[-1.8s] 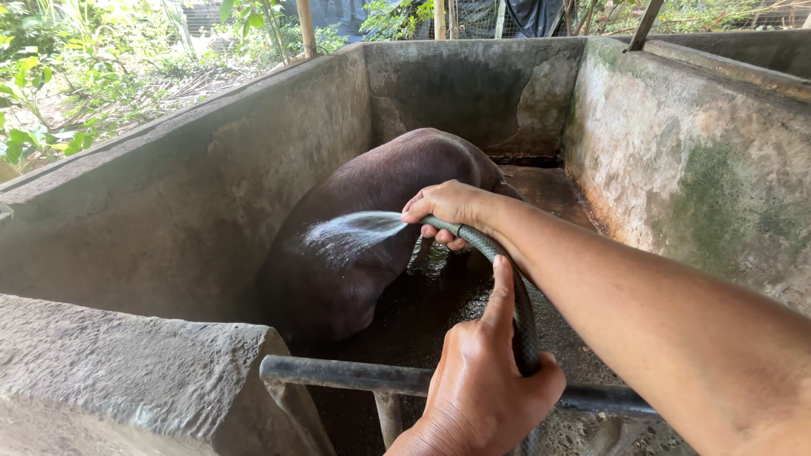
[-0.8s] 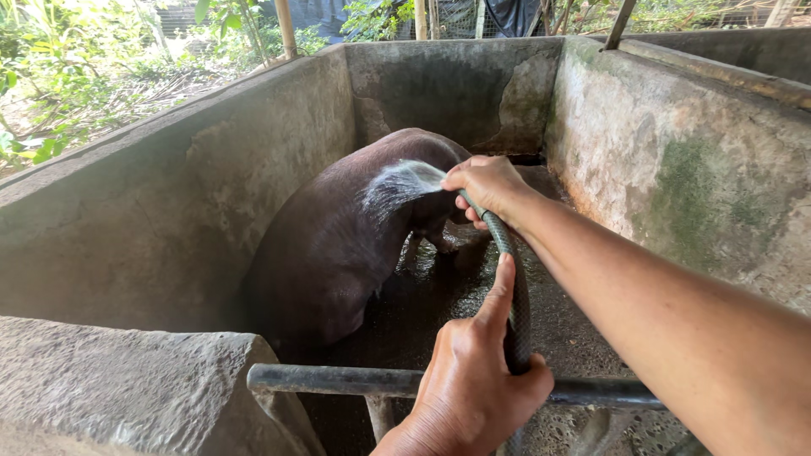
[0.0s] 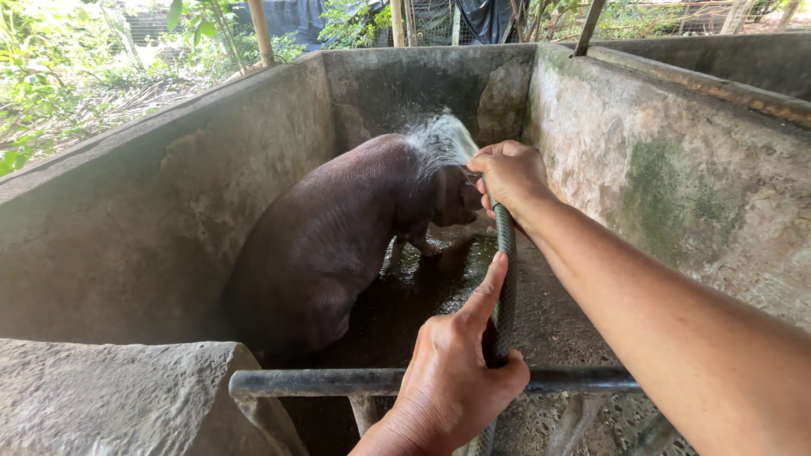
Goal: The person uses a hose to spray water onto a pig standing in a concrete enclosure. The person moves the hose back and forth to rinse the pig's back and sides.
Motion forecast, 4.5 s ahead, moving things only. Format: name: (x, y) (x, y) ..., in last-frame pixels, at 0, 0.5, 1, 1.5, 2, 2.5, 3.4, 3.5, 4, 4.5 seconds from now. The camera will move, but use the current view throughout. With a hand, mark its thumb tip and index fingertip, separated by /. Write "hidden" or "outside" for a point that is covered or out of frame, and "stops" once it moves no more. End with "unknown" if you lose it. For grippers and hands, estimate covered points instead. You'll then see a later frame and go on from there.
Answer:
green garden hose: (506, 238) (492, 237) (492, 240) (513, 243) (492, 239) (478, 243) (473, 248) (474, 246) (492, 239) (504, 241)
left hand: (508, 362)/(493, 251) (507, 362)/(482, 252) (514, 365)/(483, 256) (515, 365)/(498, 257) (513, 362)/(482, 254) (513, 364)/(472, 257) (517, 368)/(469, 263) (515, 368)/(468, 261) (513, 362)/(480, 252) (512, 364)/(488, 256)
right hand: (471, 162)/(475, 160) (442, 170)/(447, 166) (445, 181)/(447, 178) (482, 180)/(486, 180) (446, 177)/(450, 172) (416, 190)/(418, 189) (401, 201)/(401, 200) (407, 196)/(409, 194) (443, 171)/(447, 169) (467, 164)/(471, 162)

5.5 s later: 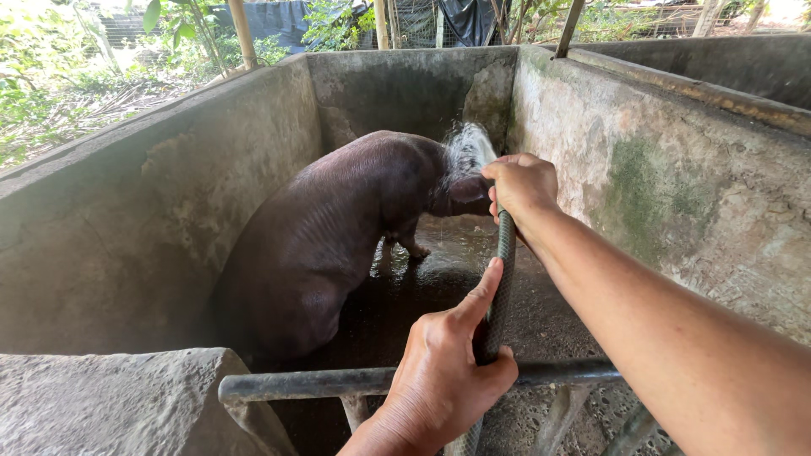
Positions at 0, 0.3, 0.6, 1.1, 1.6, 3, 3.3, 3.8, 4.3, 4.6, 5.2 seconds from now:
green garden hose: (507, 242) (508, 243) (491, 237) (465, 239) (452, 245) (458, 241) (468, 232) (480, 224) (474, 231) (462, 234) (464, 233)
left hand: (502, 358)/(489, 258) (504, 356)/(490, 255) (502, 357)/(480, 251) (498, 355)/(458, 255) (495, 358)/(450, 261) (496, 358)/(457, 254) (487, 354)/(465, 247) (471, 343)/(472, 234) (471, 354)/(467, 244) (467, 365)/(457, 253) (466, 366)/(458, 254)
right hand: (485, 172)/(489, 171) (486, 174)/(490, 173) (456, 166)/(460, 165) (409, 183)/(411, 179) (385, 199)/(385, 197) (398, 188)/(399, 187) (415, 174)/(417, 171) (440, 155)/(444, 153) (434, 164)/(436, 160) (411, 174)/(413, 170) (416, 169)/(418, 165)

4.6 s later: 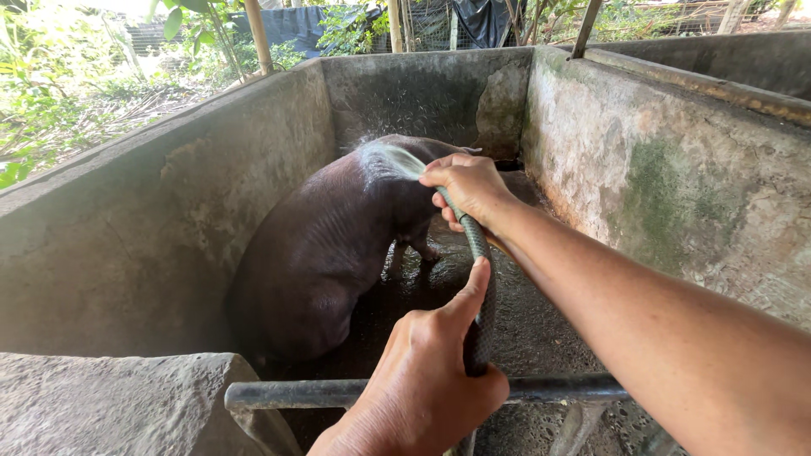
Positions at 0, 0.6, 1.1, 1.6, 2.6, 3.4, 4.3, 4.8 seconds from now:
green garden hose: (476, 241) (478, 240) (496, 231) (493, 222) (437, 245) (407, 271) (404, 284) (440, 290)
left hand: (481, 377)/(472, 260) (480, 378)/(473, 262) (475, 362)/(484, 248) (477, 344)/(484, 232) (440, 374)/(429, 261) (428, 402)/(406, 284) (430, 419)/(407, 303) (465, 426)/(446, 310)
right hand: (424, 178)/(427, 175) (430, 174)/(432, 170) (461, 156)/(464, 154) (464, 145)/(468, 142) (394, 181)/(397, 178) (355, 225)/(357, 227) (343, 251)/(347, 257) (376, 260)/(384, 267)

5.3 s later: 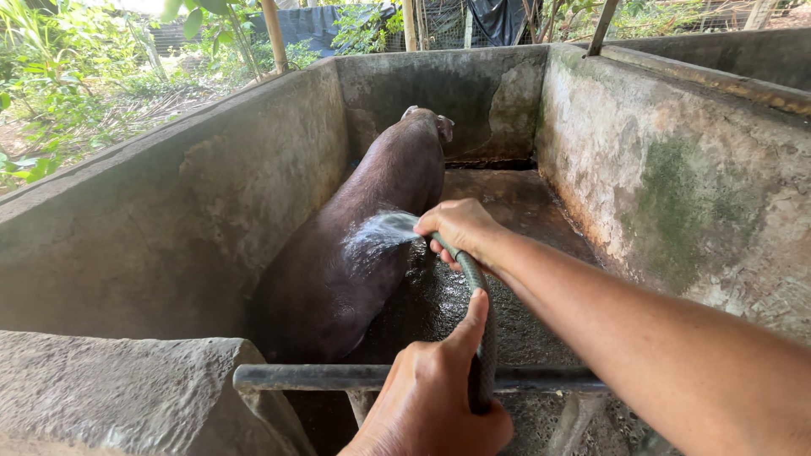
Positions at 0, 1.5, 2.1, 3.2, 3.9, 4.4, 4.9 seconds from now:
green garden hose: (473, 275) (497, 208) (501, 195) (508, 176) (501, 168) (504, 160) (478, 167)
left hand: (481, 406)/(475, 297) (505, 314)/(487, 215) (507, 298)/(491, 203) (515, 274)/(496, 185) (504, 267)/(487, 181) (511, 255)/(493, 171) (488, 265)/(466, 178)
right hand: (419, 229)/(419, 229) (462, 128)/(466, 125) (468, 119)/(473, 116) (478, 100)/(480, 99) (474, 93)/(476, 92) (476, 88)/(479, 86) (447, 102)/(450, 102)

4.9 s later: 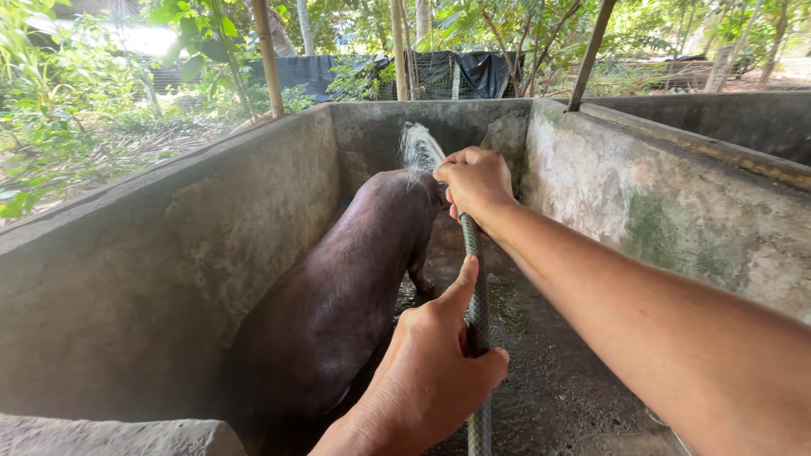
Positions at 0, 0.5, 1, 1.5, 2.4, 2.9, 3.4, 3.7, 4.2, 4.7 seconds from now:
green garden hose: (471, 242) (459, 255) (494, 240) (511, 241) (542, 244) (557, 248) (573, 253) (586, 260) (613, 274) (641, 296)
left hand: (487, 364)/(460, 259) (480, 374)/(450, 267) (517, 358)/(486, 253) (522, 358)/(501, 256) (541, 362)/(525, 259) (555, 369)/(538, 265) (568, 371)/(556, 266) (572, 379)/(568, 274) (590, 392)/(595, 287) (611, 416)/(625, 305)
right hand: (439, 171)/(441, 170) (424, 187)/(427, 184) (457, 167)/(460, 164) (479, 154)/(480, 155) (523, 155)/(526, 155) (539, 158)/(541, 158) (561, 164)/(562, 162) (575, 172)/(577, 172) (609, 184)/(612, 184) (637, 203)/(644, 199)

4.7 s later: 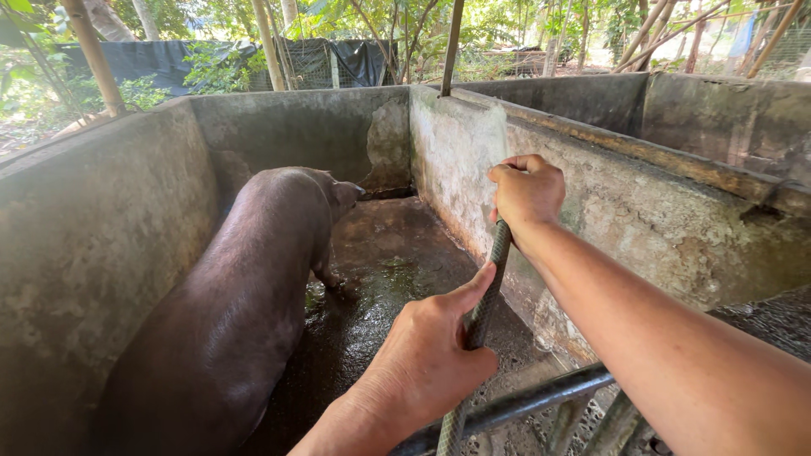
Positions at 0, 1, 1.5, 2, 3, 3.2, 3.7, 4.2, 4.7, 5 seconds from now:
green garden hose: (499, 252) (537, 322) (537, 336) (518, 337) (451, 356) (437, 357) (405, 359) (405, 360) (438, 357) (448, 361)
left hand: (476, 361)/(483, 262) (516, 440)/(523, 333) (510, 434)/(518, 340) (499, 420)/(501, 339) outside/(439, 381) outside/(427, 388) outside/(405, 394) outside/(402, 390) outside/(430, 383) outside/(439, 390)
right hand: (492, 171)/(498, 167) (534, 249)/(539, 249) (548, 257)/(558, 261) (538, 263)/(551, 271) (431, 301)/(436, 308) (408, 305)/(412, 312) (363, 305)/(371, 316) (368, 304)/(375, 310) (412, 293)/(420, 296) (421, 300)/(430, 303)

